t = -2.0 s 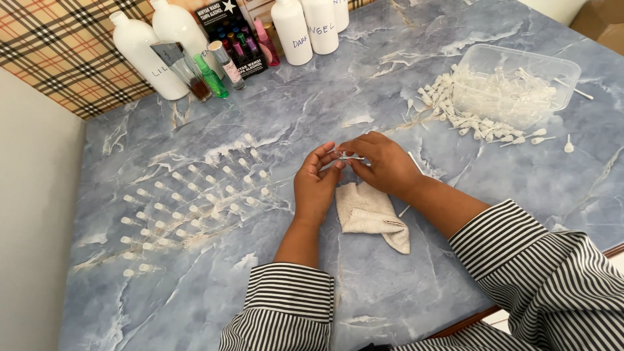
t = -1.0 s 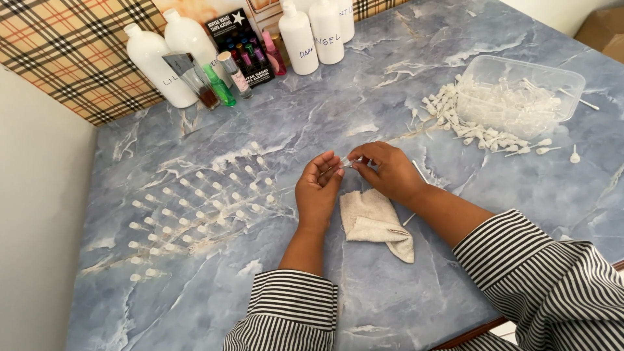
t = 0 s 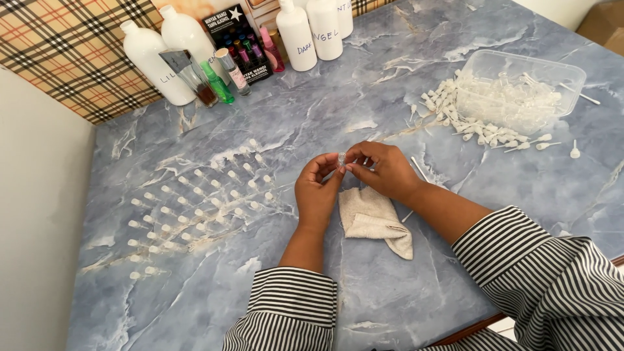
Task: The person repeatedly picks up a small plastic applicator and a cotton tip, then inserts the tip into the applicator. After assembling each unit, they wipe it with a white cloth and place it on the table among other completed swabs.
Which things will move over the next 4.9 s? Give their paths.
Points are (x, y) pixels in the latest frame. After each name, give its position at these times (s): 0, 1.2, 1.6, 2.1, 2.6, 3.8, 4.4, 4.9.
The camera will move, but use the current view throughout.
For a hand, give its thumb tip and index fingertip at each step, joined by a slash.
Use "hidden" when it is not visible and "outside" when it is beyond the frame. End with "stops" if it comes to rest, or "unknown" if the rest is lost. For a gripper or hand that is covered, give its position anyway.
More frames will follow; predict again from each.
small clear plastic vial: (337, 164) (337, 164) (336, 163) (338, 164) (340, 160) (323, 154) stops
white cloth: (372, 219) (372, 219) (372, 219) (372, 219) (372, 219) (372, 219) (367, 201) (361, 177)
left hand: (345, 169)/(336, 155) (341, 166)/(339, 156) (346, 168)/(335, 154) (345, 169)/(332, 153) (339, 166)/(331, 148) (327, 160)/(319, 149) stops
right hand: (348, 167)/(346, 159) (352, 160)/(348, 155) (351, 162)/(347, 157) (350, 162)/(347, 154) (351, 163)/(347, 151) (354, 223)/(353, 201) (349, 181)/(351, 175) (358, 151)/(358, 146)

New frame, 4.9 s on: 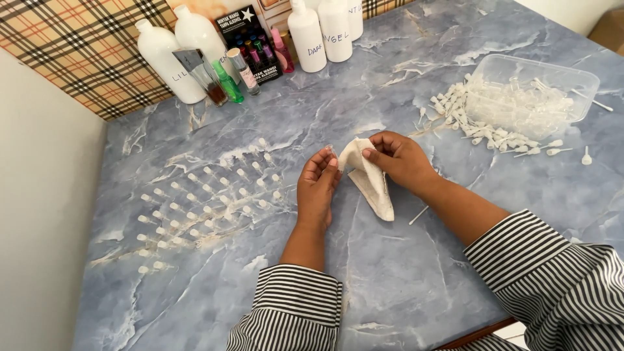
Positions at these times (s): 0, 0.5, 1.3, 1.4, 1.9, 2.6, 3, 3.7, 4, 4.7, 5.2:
small clear plastic vial: (330, 153) (329, 153) (344, 158) (344, 158) (346, 160) stops
white cloth: (369, 178) (368, 175) (372, 183) (372, 184) (375, 188) (376, 192) stops
left hand: (335, 160)/(329, 150) (335, 160)/(329, 149) (347, 164)/(341, 151) (348, 164)/(341, 150) (354, 166)/(348, 152) (352, 169)/(346, 154) (349, 165)/(346, 155) (350, 166)/(346, 154) (352, 168)/(347, 153) (351, 167)/(342, 151) (350, 166)/(349, 157)
right hand: (366, 152)/(366, 147) (366, 148)/(366, 143) (363, 158)/(365, 152) (362, 160)/(364, 154) (360, 152)/(357, 157) (358, 162)/(359, 155) (358, 163)/(359, 157) (358, 162)/(359, 157) (358, 162)/(360, 157) (356, 163)/(357, 153) (356, 164)/(355, 155)

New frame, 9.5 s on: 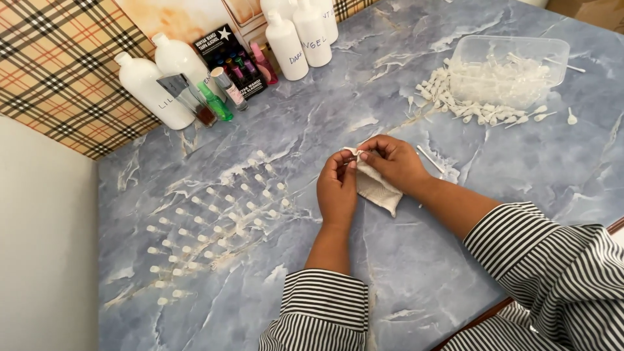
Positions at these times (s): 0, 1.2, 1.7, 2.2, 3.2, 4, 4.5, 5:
left hand: (352, 162)/(350, 154) (352, 161)/(348, 151) (349, 159)/(345, 150) (349, 157)/(345, 149) (349, 157)/(349, 146) (357, 160)/(350, 148) (361, 159)/(351, 149) (364, 157)/(354, 151)

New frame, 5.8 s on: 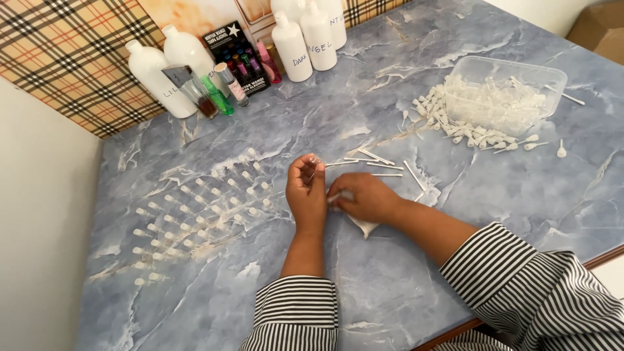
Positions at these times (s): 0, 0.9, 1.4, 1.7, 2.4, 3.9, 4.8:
small clear plastic vial: (314, 166) (318, 167) (321, 170) (324, 169) (332, 171) (324, 175) (326, 175)
white cloth: (361, 220) (360, 235) stops
white cotton swab: (341, 163) (341, 163) (343, 174) (351, 153) (348, 163) (336, 173) (340, 172)
left hand: (321, 165)/(312, 158) (326, 168)/(318, 160) (330, 170)/(324, 161) (331, 172)/(325, 162) (340, 174)/(337, 163) stops
right hand: (335, 203)/(329, 197) (347, 176)/(343, 166) (353, 174)/(355, 168) (359, 151)/(365, 152) (359, 158)/(364, 161) (352, 168)/(356, 170) (353, 169)/(356, 169)

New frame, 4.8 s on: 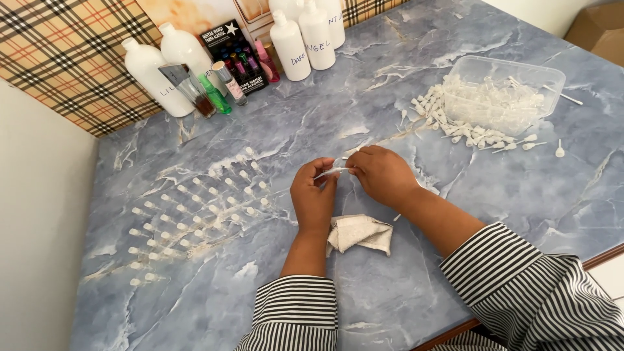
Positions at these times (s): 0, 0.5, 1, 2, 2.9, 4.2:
white cotton swab: (339, 170) (338, 172) (338, 168) (342, 171) (349, 159) hidden
right hand: (352, 168)/(355, 167) (351, 170)/(353, 170) (353, 162)/(357, 165) (354, 166)/(357, 168) (366, 155)/(366, 155) (347, 186)/(341, 170)

